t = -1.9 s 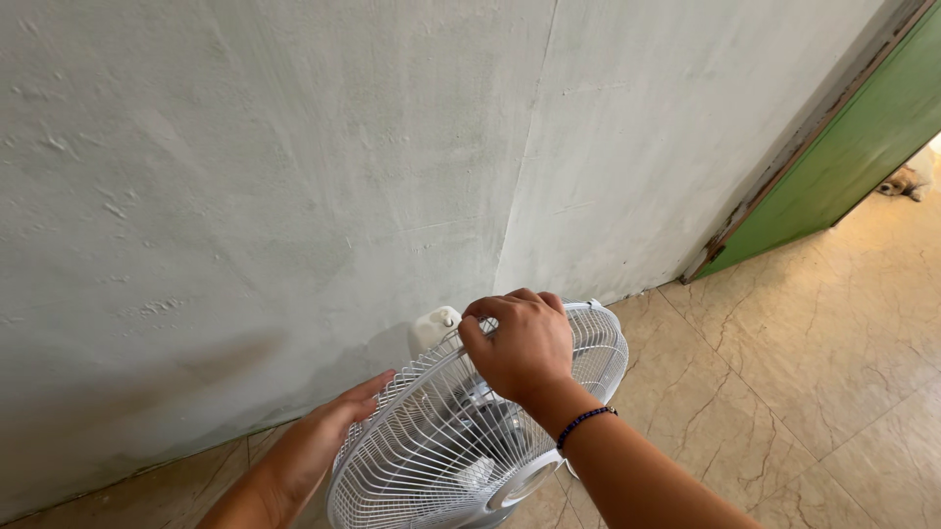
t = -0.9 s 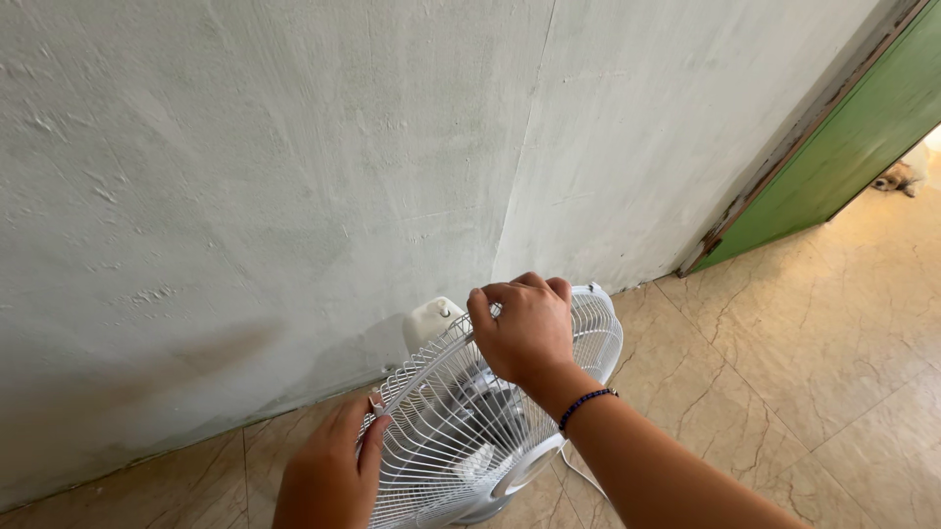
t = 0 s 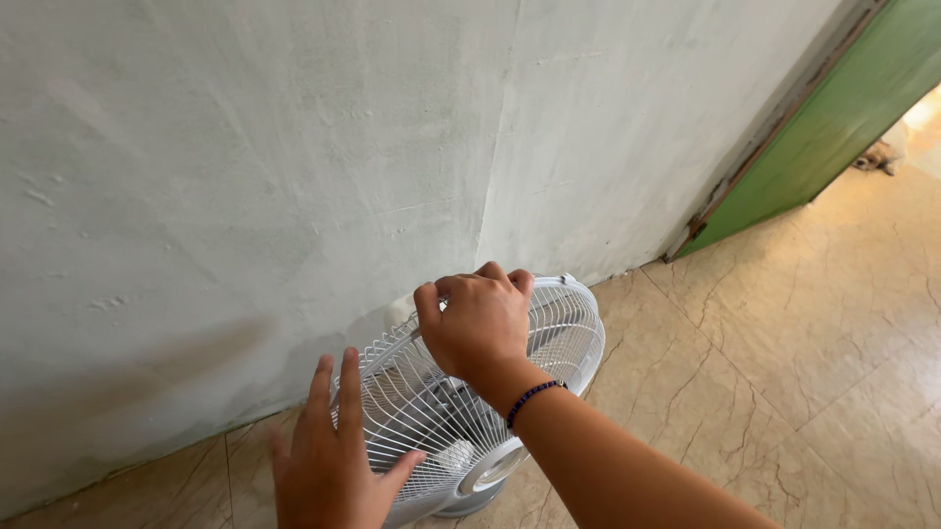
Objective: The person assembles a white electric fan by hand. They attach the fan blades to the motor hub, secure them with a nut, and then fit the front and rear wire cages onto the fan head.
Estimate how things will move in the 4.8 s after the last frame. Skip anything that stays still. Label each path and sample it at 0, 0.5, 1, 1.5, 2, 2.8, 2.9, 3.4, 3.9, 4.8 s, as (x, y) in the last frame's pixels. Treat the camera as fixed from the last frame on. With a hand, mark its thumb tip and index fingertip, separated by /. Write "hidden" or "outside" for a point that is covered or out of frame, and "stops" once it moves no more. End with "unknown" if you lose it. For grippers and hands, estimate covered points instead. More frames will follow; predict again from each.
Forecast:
white electric fan with wire cage: (456, 400) (445, 404) (450, 397) (447, 402) (481, 417) (487, 376) (481, 372) (464, 343) (498, 353) (516, 355)
left hand: (421, 462)/(351, 345) (316, 330)/(356, 359) (330, 356)/(326, 367) (367, 314)/(370, 331) (538, 336)/(501, 268) (605, 346)/(591, 285) (605, 346)/(594, 287) (597, 329)/(600, 282) (610, 359)/(591, 293) (609, 360)/(595, 307)
right hand: (430, 286)/(438, 307) (437, 288)/(438, 304) (435, 285)/(439, 302) (433, 290)/(440, 298) (547, 277)/(547, 257) (607, 358)/(583, 361) (599, 361)/(568, 361) (566, 387)/(520, 400) (549, 421)/(500, 431) (575, 370)/(546, 368)

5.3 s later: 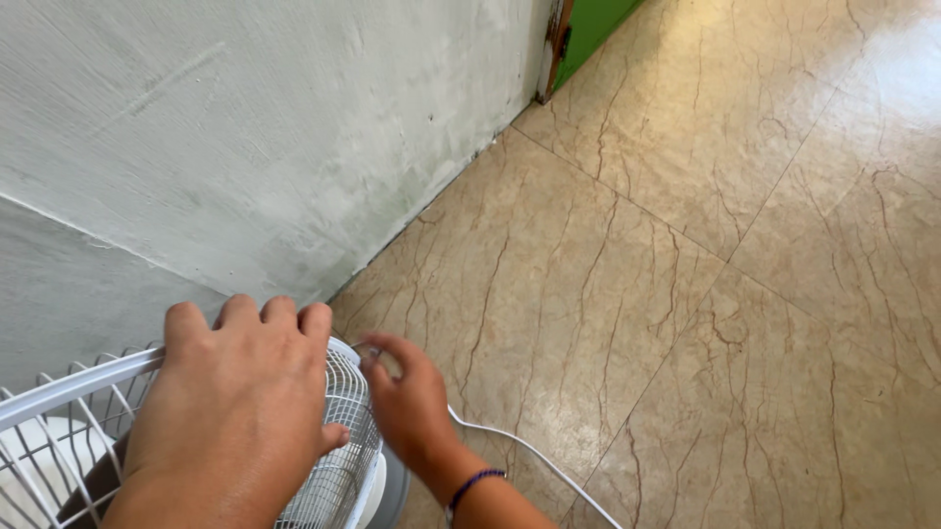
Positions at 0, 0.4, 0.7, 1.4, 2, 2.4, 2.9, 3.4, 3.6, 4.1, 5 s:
white electric fan with wire cage: (206, 456) (192, 479) (199, 490) (188, 492) outside outside outside outside outside outside outside
left hand: (335, 447)/(276, 361) (337, 417)/(290, 355) (279, 349)/(290, 349) (266, 385)/(276, 393) (268, 399)/(291, 372) (259, 423)/(287, 387) (274, 428)/(299, 365) (311, 432)/(291, 428) (309, 468)/(260, 442) outside/(104, 474) outside
right hand: (371, 362)/(367, 344) (378, 407)/(375, 343) (384, 391)/(376, 354) (374, 401)/(366, 373) (378, 398)/(353, 437) (382, 416)/(345, 439) (380, 420)/(367, 439) (376, 436)/(363, 438) (382, 439)/(369, 422) outside/(384, 430) outside

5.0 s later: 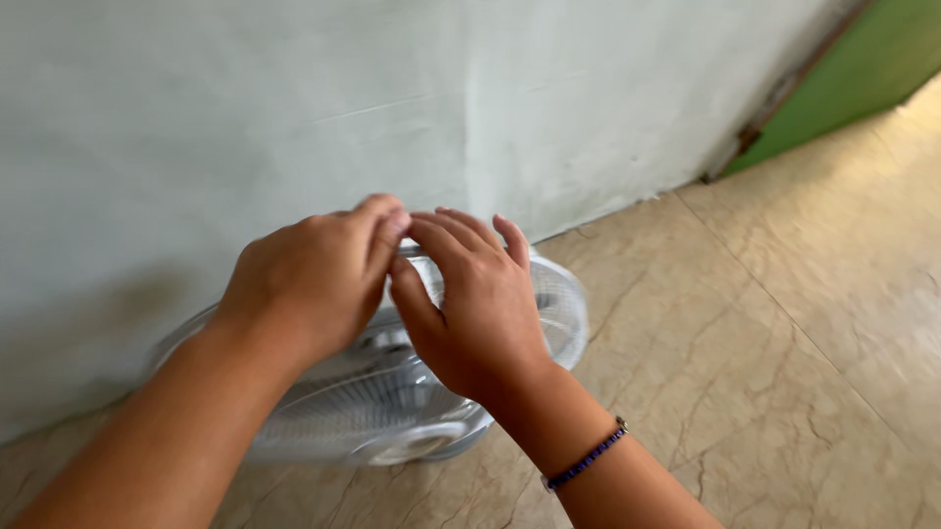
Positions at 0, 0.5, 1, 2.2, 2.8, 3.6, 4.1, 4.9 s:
white electric fan with wire cage: (375, 360) (278, 388) (209, 437) (305, 419) (344, 407) (333, 386) (314, 359) (413, 316)
left hand: (393, 223)/(389, 227) (112, 419)/(103, 350) (247, 516)/(249, 494) (241, 490)/(246, 463) (243, 488)/(248, 463) (195, 472)/(214, 451) (249, 292)/(260, 252) (383, 247)/(390, 212)
right hand: (404, 271)/(407, 230) (72, 374)/(157, 363) (147, 430)/(222, 372) (121, 488)/(164, 458) (119, 492)/(164, 451) (141, 483)/(178, 436) (304, 287)/(312, 251) (390, 242)/(398, 220)

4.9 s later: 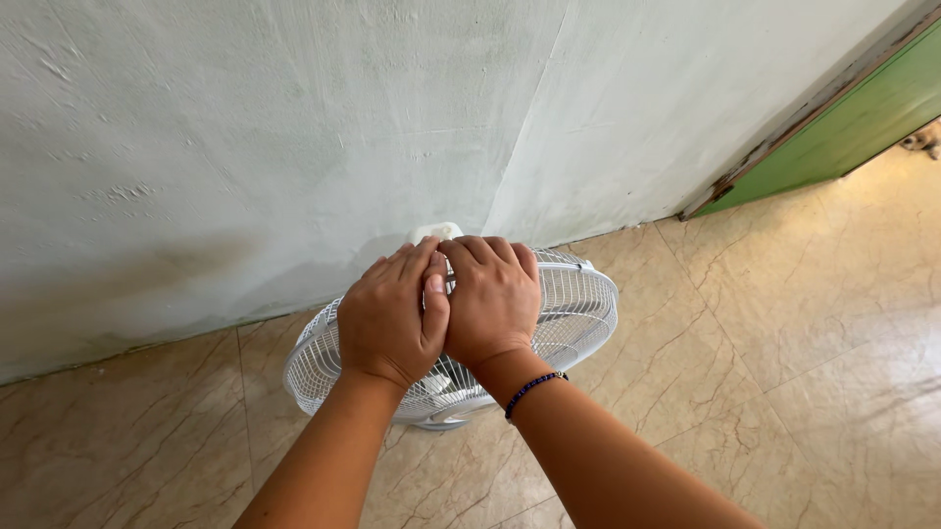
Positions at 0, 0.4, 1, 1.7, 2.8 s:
white electric fan with wire cage: (448, 338) (452, 335) (457, 337) (495, 359) (499, 359)
left hand: (433, 276)/(435, 242) (437, 283)/(439, 248) (472, 287)/(444, 250) (526, 375)/(454, 282) (468, 359)/(403, 302)
right hand: (434, 270)/(439, 248) (436, 277)/(444, 252) (458, 273)/(463, 250) (567, 345)/(503, 262) (561, 349)/(530, 259)

